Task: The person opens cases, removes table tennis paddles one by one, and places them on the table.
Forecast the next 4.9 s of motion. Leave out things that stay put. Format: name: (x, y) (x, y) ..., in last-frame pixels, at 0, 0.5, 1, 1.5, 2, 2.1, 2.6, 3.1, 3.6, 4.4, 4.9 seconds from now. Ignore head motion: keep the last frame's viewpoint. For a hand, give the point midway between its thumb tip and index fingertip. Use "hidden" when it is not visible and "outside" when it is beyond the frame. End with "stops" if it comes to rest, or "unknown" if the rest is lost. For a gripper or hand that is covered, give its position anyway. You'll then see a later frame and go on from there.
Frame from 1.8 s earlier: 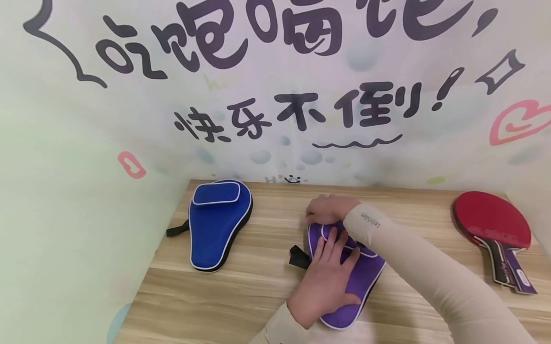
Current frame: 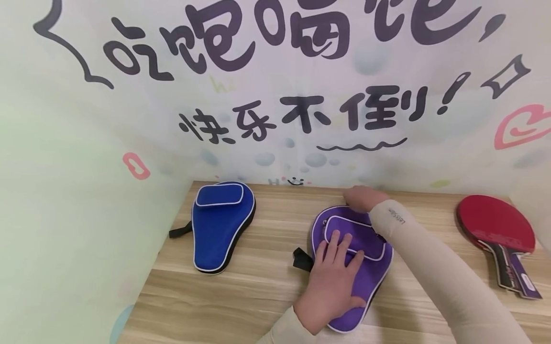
purple paddle case: (350, 264) (350, 262) (344, 251) (341, 241) stops
left hand: (363, 278) (362, 273) (358, 256) (355, 243) unknown
right hand: (350, 205) (363, 212) (373, 212) (383, 234) (375, 262) (373, 267) (358, 301) (330, 310) (314, 295) (351, 277) (369, 257)

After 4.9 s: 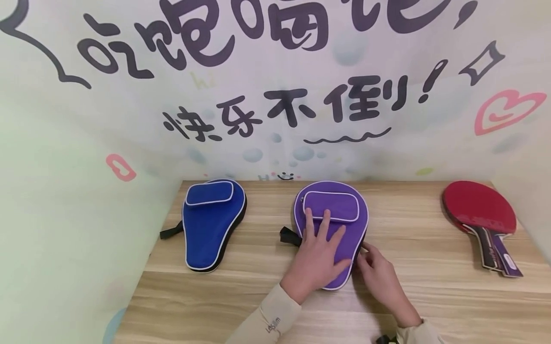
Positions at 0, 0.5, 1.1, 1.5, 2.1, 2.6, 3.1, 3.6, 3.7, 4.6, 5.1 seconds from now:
purple paddle case: (331, 231) (332, 230) (331, 231) (322, 226) (301, 233) (298, 235) (299, 235) (299, 236) (298, 236) hidden hidden
red paddle with purple handle: hidden hidden hidden (338, 225) (338, 225) (338, 225) (338, 225) (338, 225) (335, 225) (340, 222) (400, 210)
left hand: (347, 243) (351, 248) (344, 244) (335, 239) (278, 231) (257, 242) (258, 244) (277, 233) (285, 234) unknown
right hand: (358, 247) (356, 248) (353, 250) (353, 250) (352, 249) (352, 249) (353, 249) (346, 248) (340, 249) (344, 250) (399, 238)

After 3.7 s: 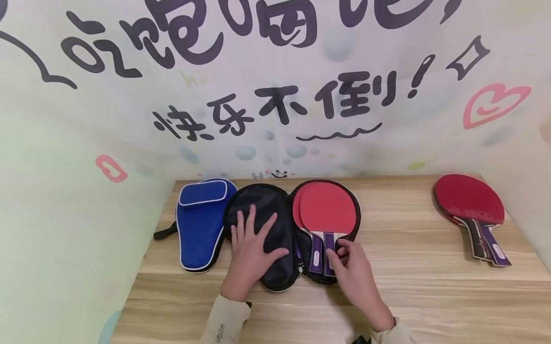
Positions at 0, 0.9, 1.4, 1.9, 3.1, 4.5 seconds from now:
red paddle with purple handle: (328, 221) (333, 218) (392, 204) (408, 210) (410, 211) (409, 216)
right hand: (334, 246) (338, 246) (392, 232) (411, 234) (418, 240) (314, 255)

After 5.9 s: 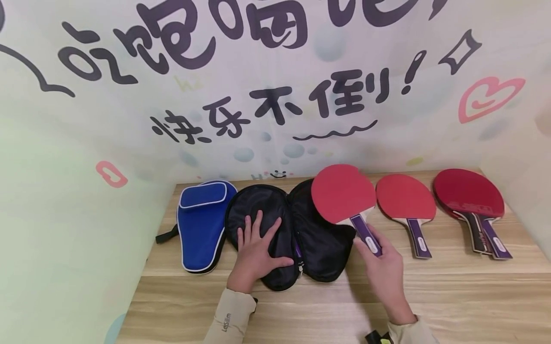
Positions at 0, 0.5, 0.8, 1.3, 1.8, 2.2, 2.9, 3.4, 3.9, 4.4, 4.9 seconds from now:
purple paddle case: hidden hidden hidden hidden (293, 232) (292, 232) (291, 231) (309, 227) (324, 226) (306, 226) (276, 226)
red paddle with purple handle: (349, 204) (408, 199) (412, 204) (416, 207) stops
right hand: (361, 231) (416, 223) (422, 226) (430, 233) (423, 225) (365, 217) (354, 222) (354, 222) (355, 222) (336, 222) (307, 221)

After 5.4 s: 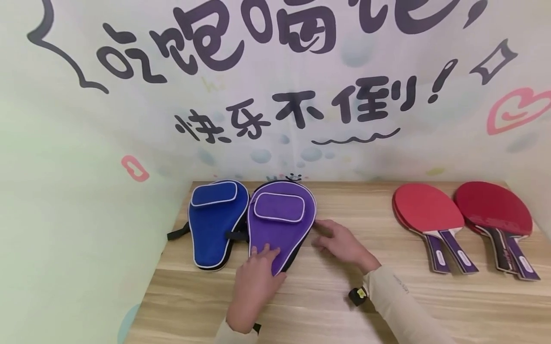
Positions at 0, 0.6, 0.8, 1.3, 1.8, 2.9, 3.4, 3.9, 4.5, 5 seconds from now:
purple paddle case: (281, 229) (256, 221) stops
blue paddle case: (217, 224) (217, 224) (215, 220) (213, 220) (215, 220) (253, 211) (332, 234) (347, 246) (327, 242) (340, 248)
left hand: (280, 260) (221, 231) (217, 235) (214, 241) (216, 240) (260, 244) (332, 280) (342, 290) (322, 284) (333, 288)
right hand: (313, 227) (263, 198) (240, 192) (230, 191) (235, 198) (284, 188) (363, 216) (377, 232) (357, 229) (369, 232)

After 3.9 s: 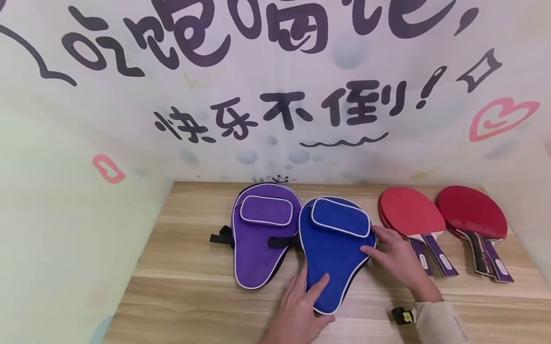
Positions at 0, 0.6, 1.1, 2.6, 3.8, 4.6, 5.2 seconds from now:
blue paddle case: (335, 250) (314, 246) (327, 252) hidden (326, 258) stops
left hand: (330, 296) (309, 289) (321, 294) unknown
right hand: (364, 235) (344, 232) (356, 236) (355, 230) (285, 219) (301, 208) (315, 199)

